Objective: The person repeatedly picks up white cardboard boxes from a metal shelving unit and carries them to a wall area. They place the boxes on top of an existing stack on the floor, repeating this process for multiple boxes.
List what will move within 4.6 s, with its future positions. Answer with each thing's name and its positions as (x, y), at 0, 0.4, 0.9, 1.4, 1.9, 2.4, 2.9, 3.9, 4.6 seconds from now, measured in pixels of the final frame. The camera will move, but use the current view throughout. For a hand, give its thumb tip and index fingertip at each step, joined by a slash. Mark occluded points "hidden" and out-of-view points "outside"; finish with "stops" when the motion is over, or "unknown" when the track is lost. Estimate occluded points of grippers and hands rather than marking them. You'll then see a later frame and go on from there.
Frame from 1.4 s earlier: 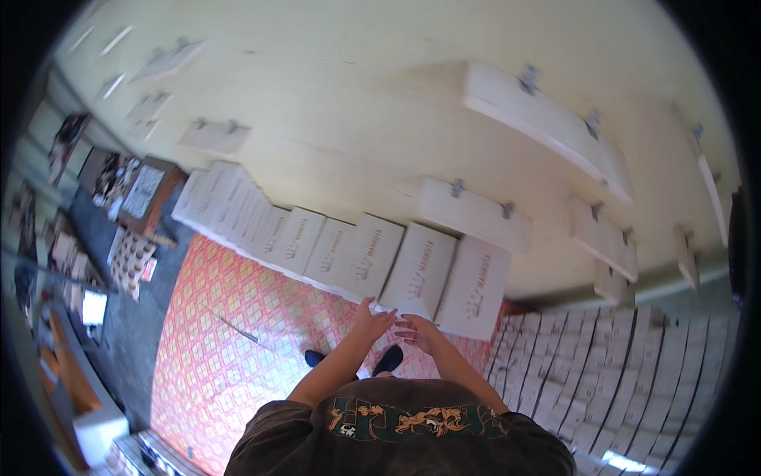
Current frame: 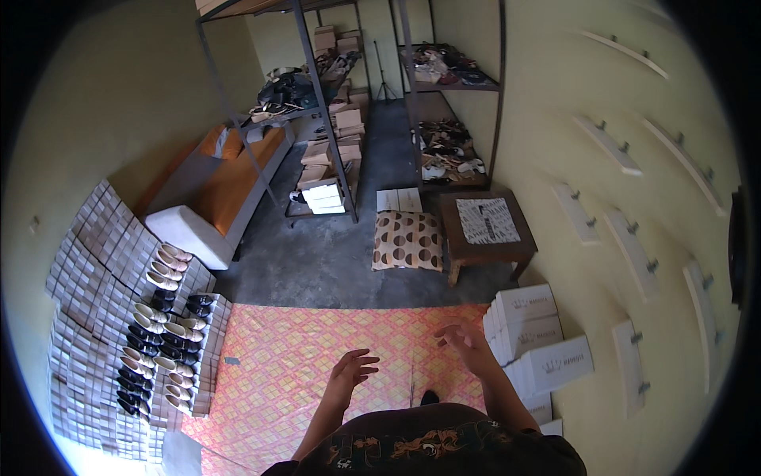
white MAHKOTA shoe box: (388, 201) (388, 201) (388, 201) (388, 201) (388, 201) (388, 201) (390, 209) (371, 165) (371, 133)
white MAHKOTA shoe box: (409, 200) (409, 200) (409, 200) (409, 200) (409, 200) (409, 200) (417, 219) (402, 173) (412, 137)
left hand: (358, 359)/(367, 352) (328, 288)/(335, 285) (330, 185)/(335, 187) (341, 153)/(349, 158) (357, 159)/(364, 164) (368, 212)/(368, 220) (381, 219)/(380, 225) (361, 179)/(359, 186) (351, 145)/(357, 149)
right hand: (447, 338)/(443, 324) (401, 248)/(395, 241) (393, 170)/(392, 167) (399, 132)/(398, 133) (413, 142)/(412, 142) (416, 204)/(423, 205) (425, 216)/(431, 223) (412, 172)/(416, 178) (425, 131)/(428, 137)

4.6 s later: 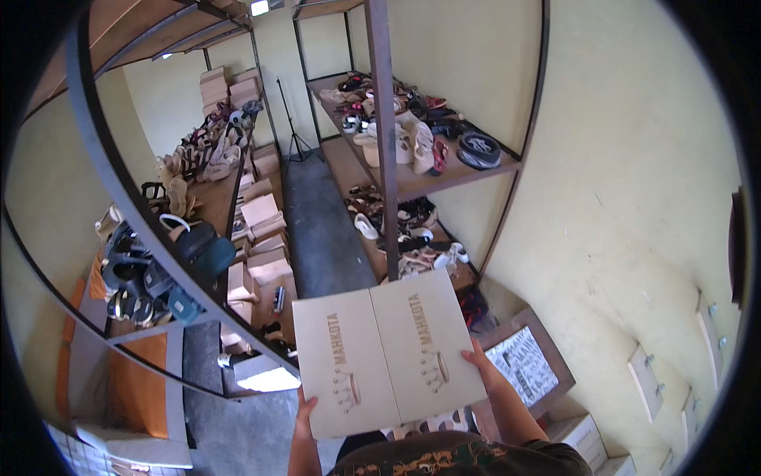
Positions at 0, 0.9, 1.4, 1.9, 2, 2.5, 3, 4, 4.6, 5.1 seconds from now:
white MAHKOTA shoe box: (342, 362) (334, 434) outside hidden hidden hidden hidden hidden hidden hidden
white MAHKOTA shoe box: (427, 344) (444, 450) outside hidden hidden hidden hidden hidden hidden hidden
left hand: (312, 400)/(318, 382) (285, 426)/(310, 416) outside outside outside unknown
right hand: (467, 353)/(460, 339) outside/(470, 455) unknown

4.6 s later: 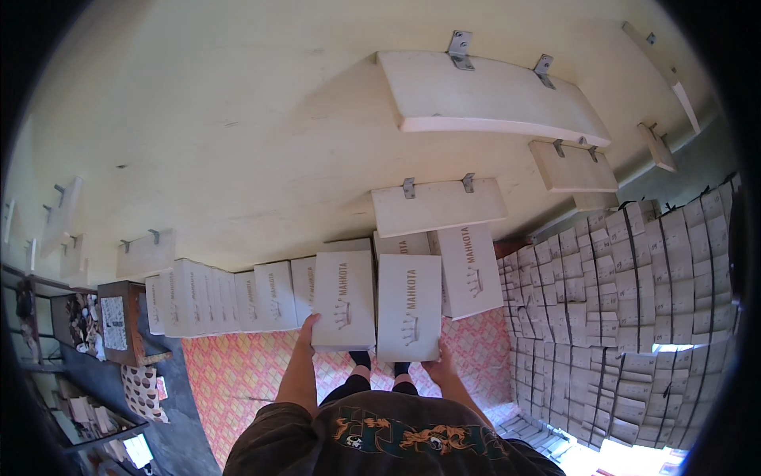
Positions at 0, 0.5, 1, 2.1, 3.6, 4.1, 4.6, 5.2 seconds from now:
white MAHKOTA shoe box: (344, 299) (348, 296) (355, 280) (350, 314) hidden hidden hidden hidden
white MAHKOTA shoe box: (409, 306) (410, 293) (414, 271) (412, 301) hidden hidden hidden hidden
left hand: (318, 314)/(328, 312) (325, 306)/(337, 310) (334, 289)/(334, 299) (342, 390)/(343, 376) outside outside outside (94, 458)/(94, 454)
right hand: (442, 341)/(428, 342) (423, 336)/(410, 341) (428, 306)/(416, 314) (424, 348)/(408, 342) outside outside (108, 463)/(108, 462) (79, 430)/(79, 429)

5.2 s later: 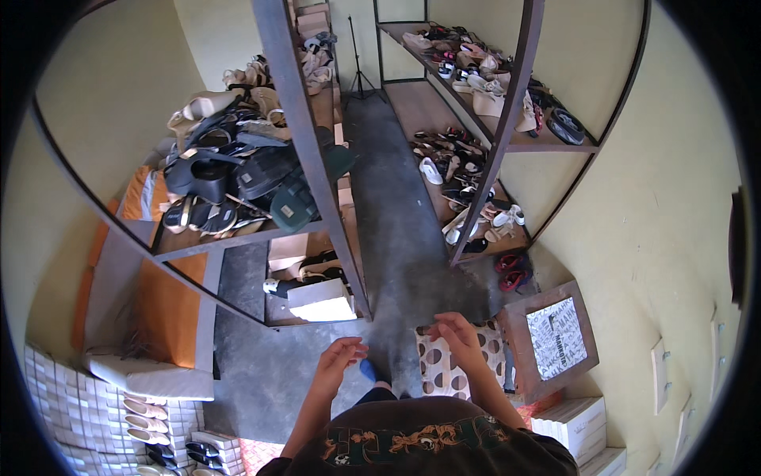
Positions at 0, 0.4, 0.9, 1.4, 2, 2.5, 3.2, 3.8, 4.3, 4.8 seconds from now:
crumpled grey and yellow cloth: hidden hidden (325, 38) (325, 38) (325, 38) (325, 38) (325, 38) (322, 42) (334, 26) (349, 38)
left hand: (351, 347)/(360, 340) (379, 274)/(388, 273) (391, 210)/(396, 210) (363, 147)/(365, 147) (352, 101)/(353, 103) (355, 73)/(356, 74) (342, 60)/(342, 61) (338, 53)/(336, 54) (343, 43)/(332, 46) (351, 48)/(340, 51)
right hand: (443, 328)/(438, 319) (440, 256)/(436, 249) (426, 178)/(421, 176) (412, 103)/(408, 102) (381, 88)/(378, 87) (390, 63)/(387, 64) (356, 51)/(353, 50) (323, 44)/(316, 39) (347, 25)/(346, 23) (363, 37)/(366, 33)

